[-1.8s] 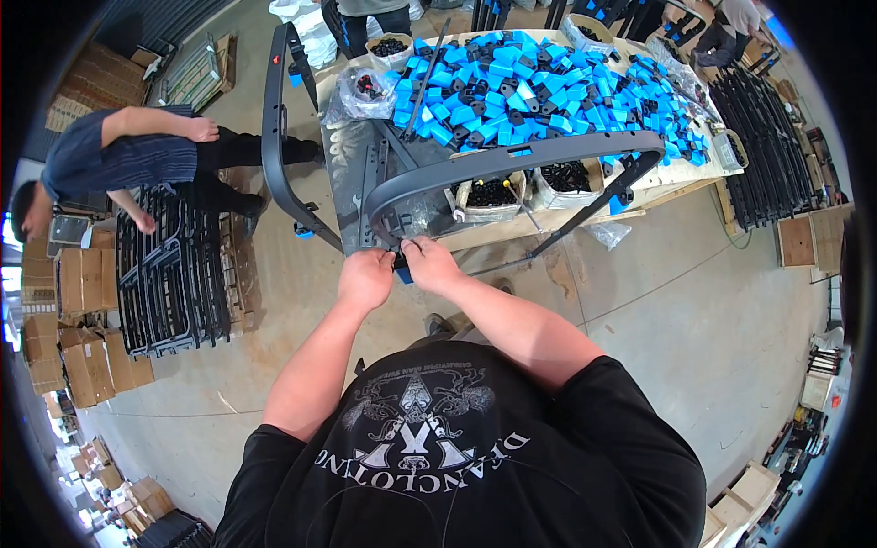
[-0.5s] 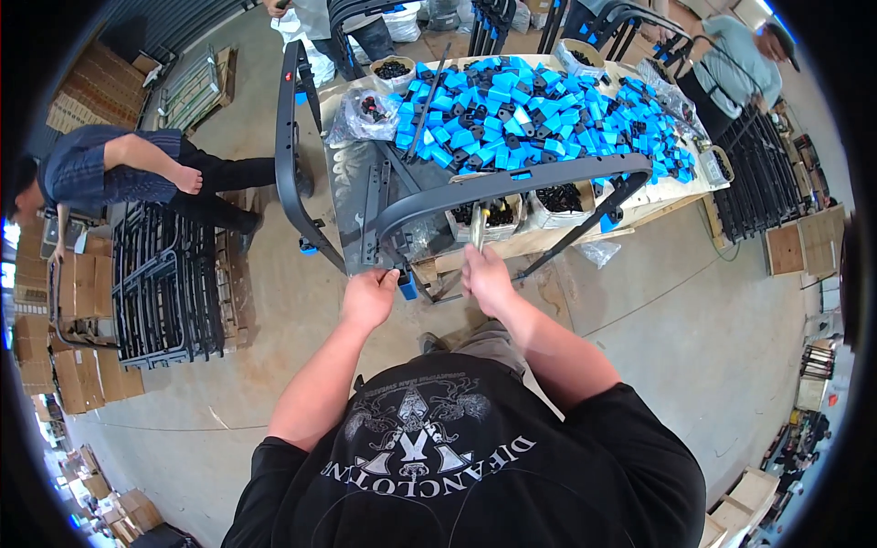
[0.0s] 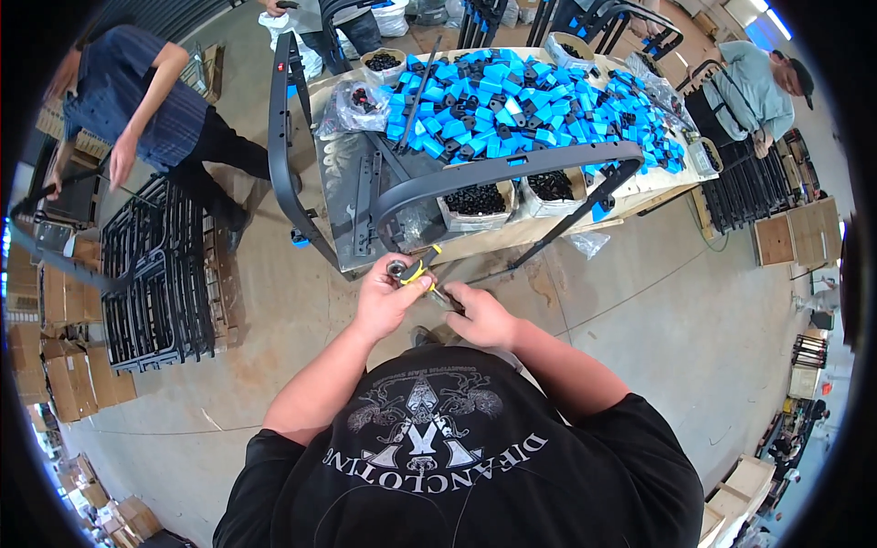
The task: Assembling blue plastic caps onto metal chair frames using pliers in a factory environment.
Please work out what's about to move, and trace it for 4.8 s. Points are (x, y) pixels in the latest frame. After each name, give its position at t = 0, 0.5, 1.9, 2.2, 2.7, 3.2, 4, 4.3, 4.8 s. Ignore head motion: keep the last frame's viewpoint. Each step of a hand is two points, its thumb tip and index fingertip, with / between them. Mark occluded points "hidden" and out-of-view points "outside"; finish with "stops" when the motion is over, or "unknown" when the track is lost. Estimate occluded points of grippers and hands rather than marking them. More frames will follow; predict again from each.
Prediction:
silver ratchet wrench: (428, 285) (449, 290) (476, 300) (470, 293) (416, 272) (410, 300) (413, 275) (413, 271) (414, 301)
yellow and black T-handle hex key: (419, 270) (344, 280) (363, 276) stops
left hand: (424, 282)/(415, 268) (346, 289)/(343, 272) (367, 267)/(357, 265) (367, 262)/(362, 260) (372, 259)/(370, 263) (373, 259)/(368, 265) (379, 259)/(372, 266) stops
right hand: (443, 313)/(448, 300) (445, 316)/(453, 305) (469, 313)/(470, 307) (467, 308)/(464, 305) (418, 284)/(425, 271) (405, 286)/(407, 292) (408, 288)/(416, 288) (406, 296)/(413, 293) (413, 284)/(418, 285)

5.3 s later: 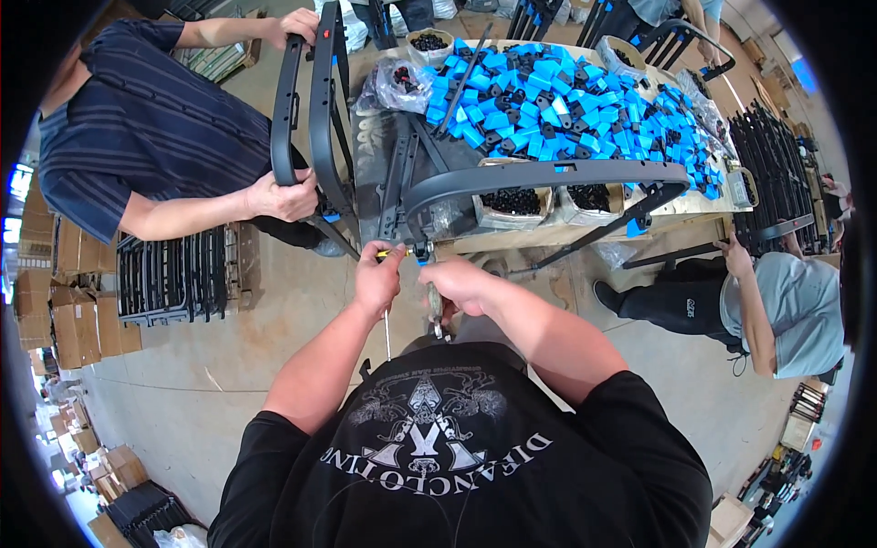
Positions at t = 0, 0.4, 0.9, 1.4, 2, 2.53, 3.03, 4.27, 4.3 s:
silver ratchet wrench: (434, 299) (441, 292) (442, 289) (443, 282) (439, 279) (489, 268) (581, 302) (613, 256) (613, 256)
yellow and black T-handle hex key: (385, 262) (392, 258) (390, 260) (391, 258) (387, 266) (392, 262) (394, 283) (659, 227) (659, 227)
left hand: (403, 245)/(396, 252) (409, 243)/(399, 249) (406, 246)/(397, 251) (408, 243)/(400, 247) (411, 293)/(402, 294) (405, 254)/(397, 264) (395, 287)/(401, 291) (628, 242)/(611, 222) (629, 242)/(612, 224)
right hand: (427, 280)/(430, 287) (433, 290)/(442, 291) (429, 289)/(440, 287) (433, 290)/(446, 279) (424, 310)/(435, 300) (479, 279)/(477, 277) (579, 309)/(575, 301) (658, 220)/(653, 221) (656, 219)/(651, 220)

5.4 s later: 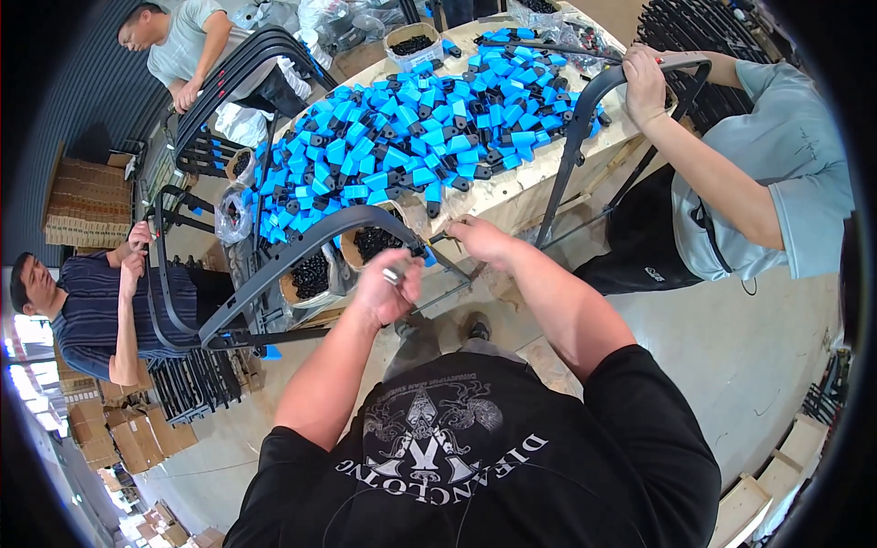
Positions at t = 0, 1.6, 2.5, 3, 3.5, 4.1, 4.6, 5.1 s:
silver ratchet wrench: (397, 271) (422, 280) (422, 288) (433, 289) (430, 282) (351, 333) (304, 302) (296, 287)
yellow and black T-handle hex key: (449, 233) (452, 234) (455, 235) (455, 235) (457, 239) (489, 244) (330, 299) (317, 277)
left hand: (413, 263)/(421, 268) (433, 287)/(425, 280) (436, 275)/(438, 286) (443, 284)/(434, 286) (442, 280)/(428, 278) (363, 349)/(353, 336) (312, 305)/(303, 295) (298, 367)/(291, 364)
right hand: (448, 219)/(453, 241) (430, 237)/(454, 235) (430, 239)/(458, 234) (435, 248)/(453, 243) (463, 274)/(480, 261) (470, 250)/(486, 231) (318, 295)/(321, 285) (414, 301)/(423, 295)

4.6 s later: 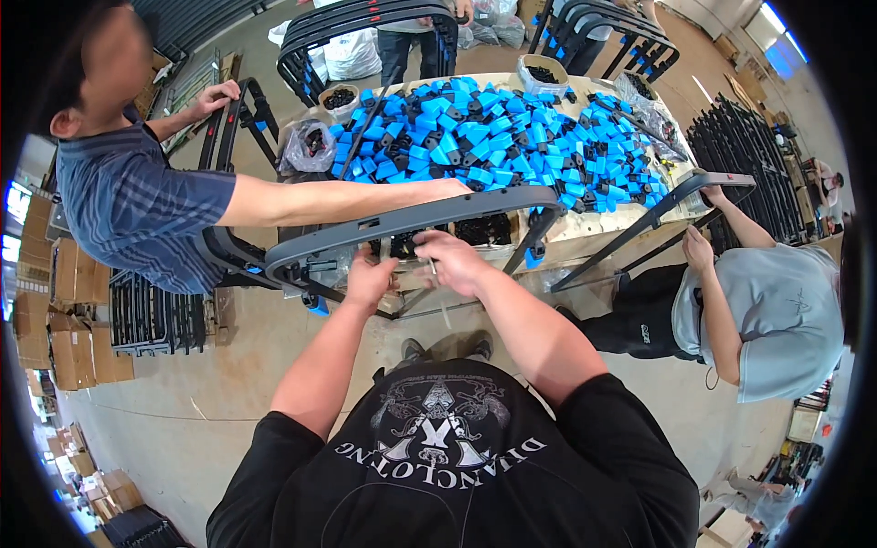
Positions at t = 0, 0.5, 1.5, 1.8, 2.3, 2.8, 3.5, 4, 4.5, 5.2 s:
black U-shaped metal frame with blue caps: (391, 221) (391, 221) (414, 239) (407, 240) (408, 251) (411, 243) (407, 250) (392, 241) (376, 243) (369, 230)
yellow and black T-handle hex key: (430, 266) (417, 243) stops
left hand: (393, 266)/(377, 253) (336, 329)/(325, 324) (327, 303)/(323, 306) (324, 309)/(317, 318) (330, 314)/(316, 314) (338, 308)/(327, 290) (332, 306)/(324, 291) (333, 304)/(322, 294) (304, 329)/(288, 321) (307, 155)/(310, 151)
right hand: (421, 257)/(418, 248) (502, 295)/(510, 292) (540, 257)/(532, 260) (533, 250)/(534, 270) (531, 254)/(538, 271) (524, 270)/(535, 279) (520, 265)/(530, 247) (517, 264)/(526, 245) (389, 112)/(400, 105) (383, 157)/(389, 153)

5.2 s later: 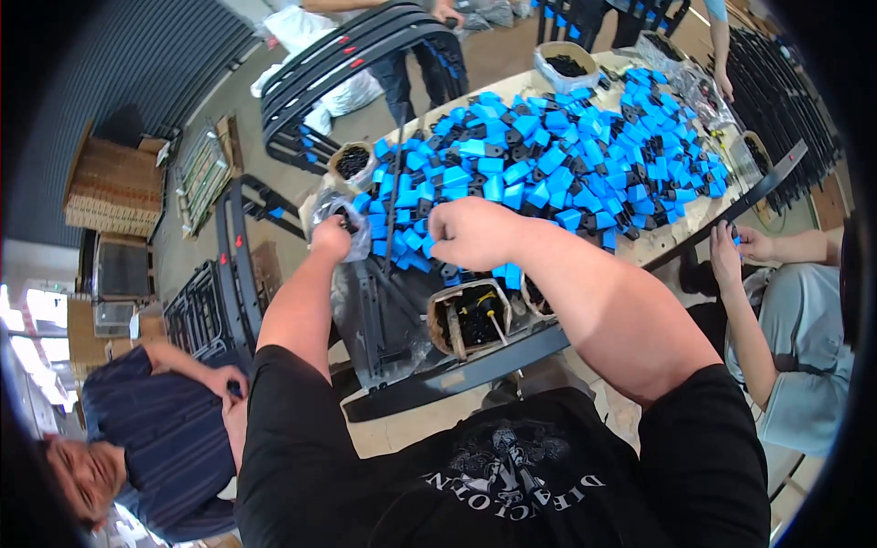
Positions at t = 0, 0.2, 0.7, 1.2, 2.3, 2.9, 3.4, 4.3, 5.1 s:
small red and black plastic insert: hidden hidden (382, 276) (447, 370) (449, 355) (449, 355) (449, 355) hidden hidden
left hand: (344, 230)/(345, 222) (357, 229)/(351, 223) (381, 290)/(372, 273) (448, 381)/(443, 368) (439, 347)/(432, 333) (427, 358)/(419, 360) (457, 440)/(456, 439) (422, 540)/(430, 543) (370, 546)/(374, 545)
right hand: (439, 252)/(443, 240) (445, 251)/(448, 238) (440, 243)/(446, 229) (447, 242)/(454, 228) (450, 224)/(457, 211) (551, 386)/(556, 382) (640, 378)/(641, 375) (401, 448)/(405, 445) (276, 465)/(280, 457)

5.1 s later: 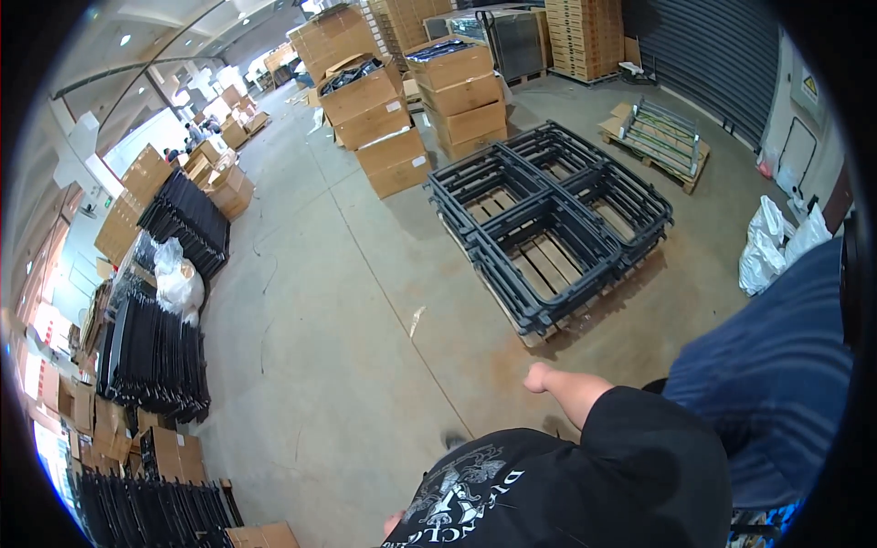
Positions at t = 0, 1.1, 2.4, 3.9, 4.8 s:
bare black U-shaped metal frame: hidden (586, 282) (499, 127) (446, 483) outside
left hand: (405, 511)/(403, 510) (382, 336)/(376, 341) (381, 247)/(381, 252) (494, 379)/(490, 392) outside
right hand: (525, 384)/(533, 383) (568, 284)/(571, 298) (457, 179)/(462, 179) (394, 543)/(407, 544) unknown

